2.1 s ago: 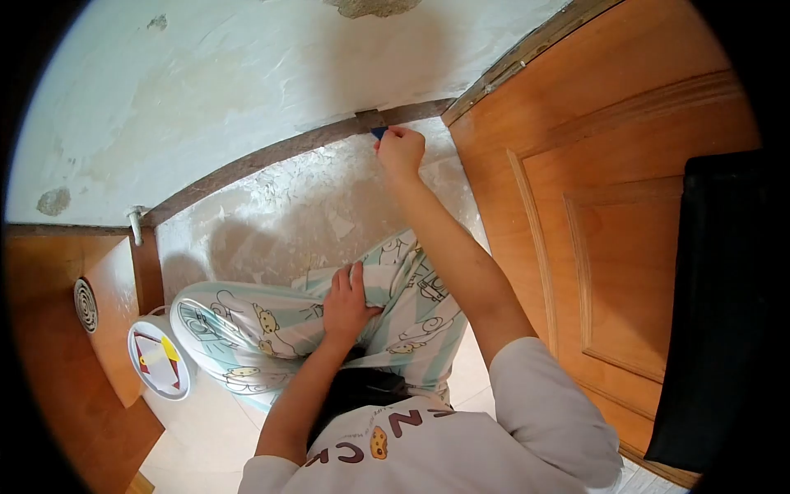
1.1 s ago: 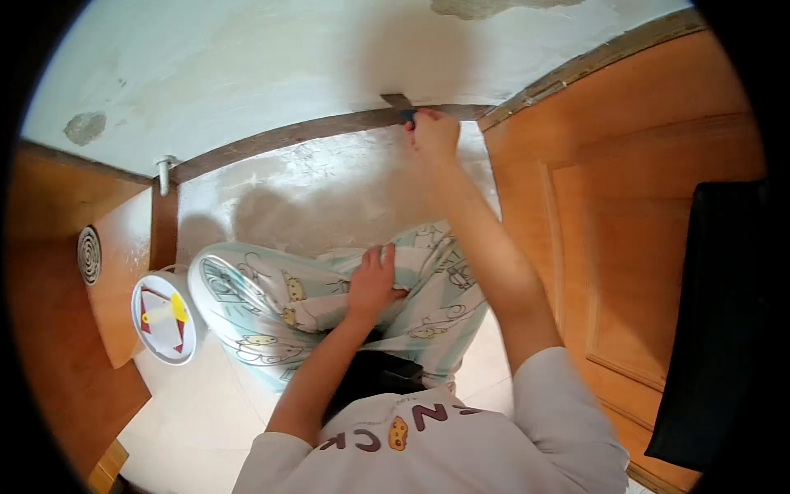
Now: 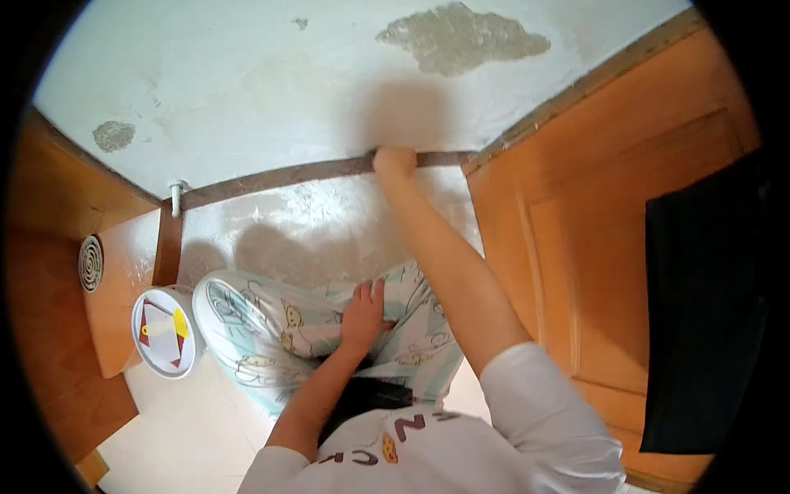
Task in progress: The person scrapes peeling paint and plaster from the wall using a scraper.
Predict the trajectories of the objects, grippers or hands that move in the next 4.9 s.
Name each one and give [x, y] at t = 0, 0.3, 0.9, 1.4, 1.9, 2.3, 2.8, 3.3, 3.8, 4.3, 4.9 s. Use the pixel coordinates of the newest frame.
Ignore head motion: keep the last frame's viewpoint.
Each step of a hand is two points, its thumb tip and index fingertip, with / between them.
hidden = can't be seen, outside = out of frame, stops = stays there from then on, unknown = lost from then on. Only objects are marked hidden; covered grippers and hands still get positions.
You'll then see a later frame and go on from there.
metal scraper with blue handle: [374, 154] [403, 160] [377, 131] [398, 148] [401, 110] [420, 95] [548, 86] [629, 67] [643, 42] [627, 47] [638, 57]
right hand: [385, 144]/[387, 146] [415, 161]/[409, 162] [387, 127]/[390, 131] [407, 152]/[404, 153] [417, 92]/[405, 100] [428, 87]/[434, 94] [561, 69]/[563, 60] [688, 70]/[663, 68] [680, 40]/[669, 44] [665, 48]/[650, 50] [674, 66]/[664, 72]

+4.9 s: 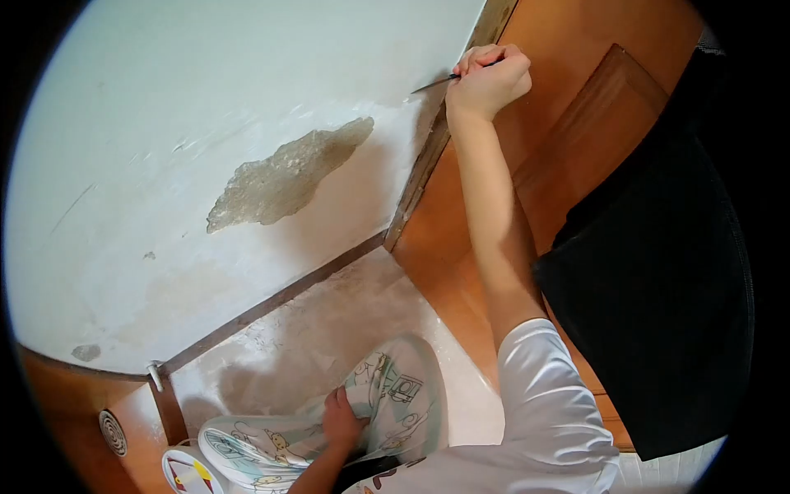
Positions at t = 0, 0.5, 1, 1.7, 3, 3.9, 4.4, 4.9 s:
metal scraper with blue handle: [453, 77] [436, 87] [445, 87] [442, 102] [388, 284] [390, 295] [383, 181] [411, 146]
left hand: [367, 419]/[341, 388] [366, 420]/[341, 390] [366, 419]/[341, 389] [366, 419]/[340, 388] [366, 420]/[342, 388] [389, 301]/[389, 307] [383, 195]/[360, 190] [407, 154]/[388, 160]
right hand: [504, 51]/[493, 70] [488, 56]/[472, 73] [494, 63]/[485, 79] [482, 75]/[469, 91] [376, 279]/[386, 281] [372, 351]/[368, 340] [399, 358]/[403, 348] [389, 352]/[392, 337]

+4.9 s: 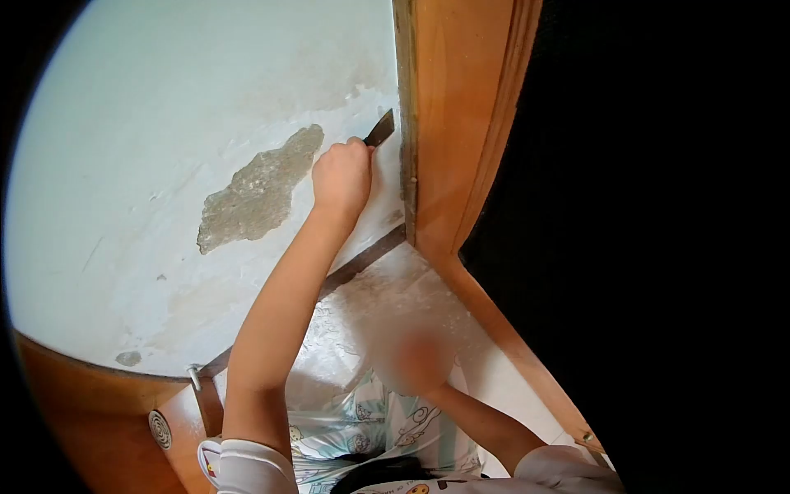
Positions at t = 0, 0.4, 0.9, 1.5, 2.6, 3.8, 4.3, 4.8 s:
metal scraper with blue handle: [370, 140] [379, 134] [362, 137] [398, 117] [371, 131] [378, 124] [378, 110] [378, 103]
left hand: [367, 149]/[350, 160] [361, 154]/[361, 157] [352, 159]/[346, 154] [392, 139]/[387, 138] [364, 162]/[362, 157] [372, 143]/[366, 144] [376, 122]/[365, 133] [367, 129]/[365, 130]
right hand: [395, 352]/[399, 336] [393, 352]/[399, 343] [393, 353]/[397, 341] [391, 361]/[394, 350] stops

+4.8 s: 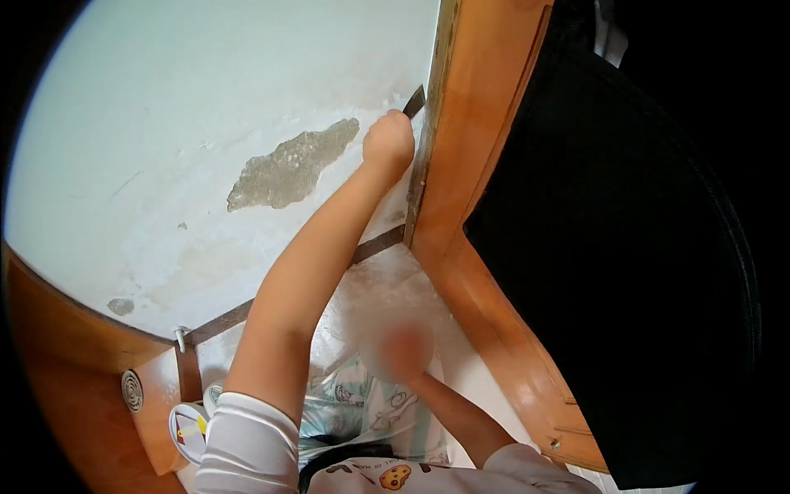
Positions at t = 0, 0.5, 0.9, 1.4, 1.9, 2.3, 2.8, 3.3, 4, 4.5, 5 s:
metal scraper with blue handle: [409, 111] [406, 105] [387, 107] [375, 114] [374, 146] [389, 89] [361, 261] [379, 206] [378, 133] [379, 123] [396, 138]
left hand: [397, 130]/[394, 131] [393, 124]/[393, 126] [374, 124]/[374, 129] [366, 129]/[362, 135] [380, 152]/[386, 165] [395, 101]/[397, 116] [365, 270]/[375, 266] [365, 272]/[360, 245] [352, 365]/[347, 359] stops
right hand: [383, 342]/[387, 334] [383, 342]/[386, 333] [382, 341]/[385, 333] [384, 341]/[385, 332] [384, 342]/[388, 336] [385, 339]/[390, 336] [368, 281]/[379, 262] [372, 212]/[389, 191] [371, 138]/[385, 114] [369, 132]/[386, 109] [386, 144]/[400, 121]

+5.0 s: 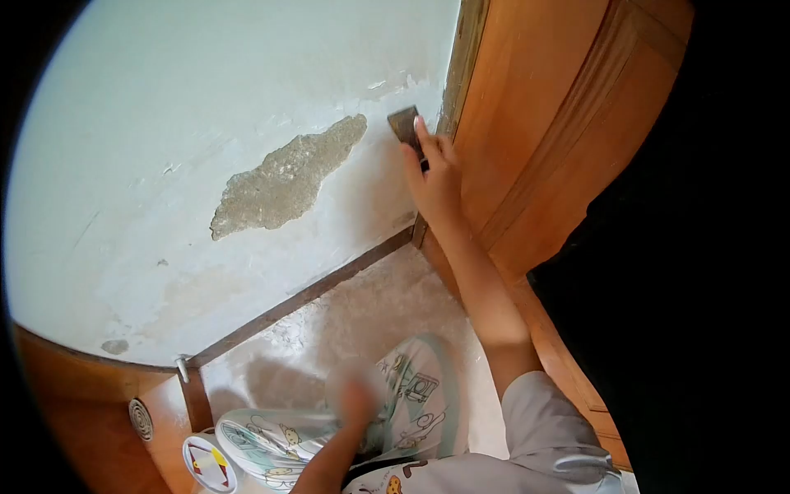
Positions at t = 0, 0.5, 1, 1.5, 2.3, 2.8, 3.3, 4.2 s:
metal scraper with blue handle: [412, 138] [379, 127] [380, 114] [378, 99] [426, 212] [426, 276] [416, 197] [405, 124]
left hand: [368, 387]/[358, 374] [366, 388]/[357, 375] [367, 384]/[363, 377] [369, 384]/[364, 377] [365, 384]/[359, 379] [366, 390]/[357, 384] [384, 417]/[353, 385] [385, 413]/[358, 385]
right hand: [401, 146]/[416, 117] [364, 133]/[382, 105] [365, 120]/[385, 93] [362, 109]/[386, 81] [432, 228]/[434, 205] [422, 289]/[425, 281] [424, 220]/[427, 194] [396, 144]/[403, 115]

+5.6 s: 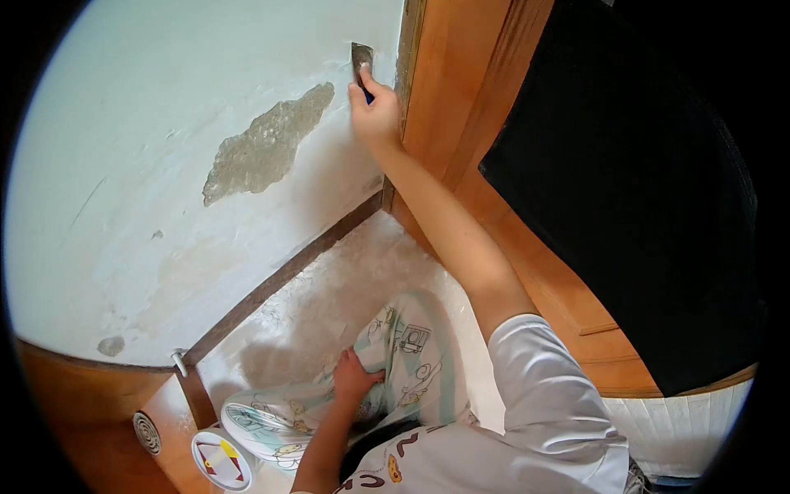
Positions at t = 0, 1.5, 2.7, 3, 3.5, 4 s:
metal scraper with blue handle: [364, 75] [355, 89] [353, 93] [357, 82] [343, 85] [336, 80]
right hand: [354, 88]/[367, 68] [344, 105]/[352, 80] [351, 108]/[354, 85] [356, 99]/[355, 79] [337, 101]/[343, 76] [327, 90]/[338, 72]

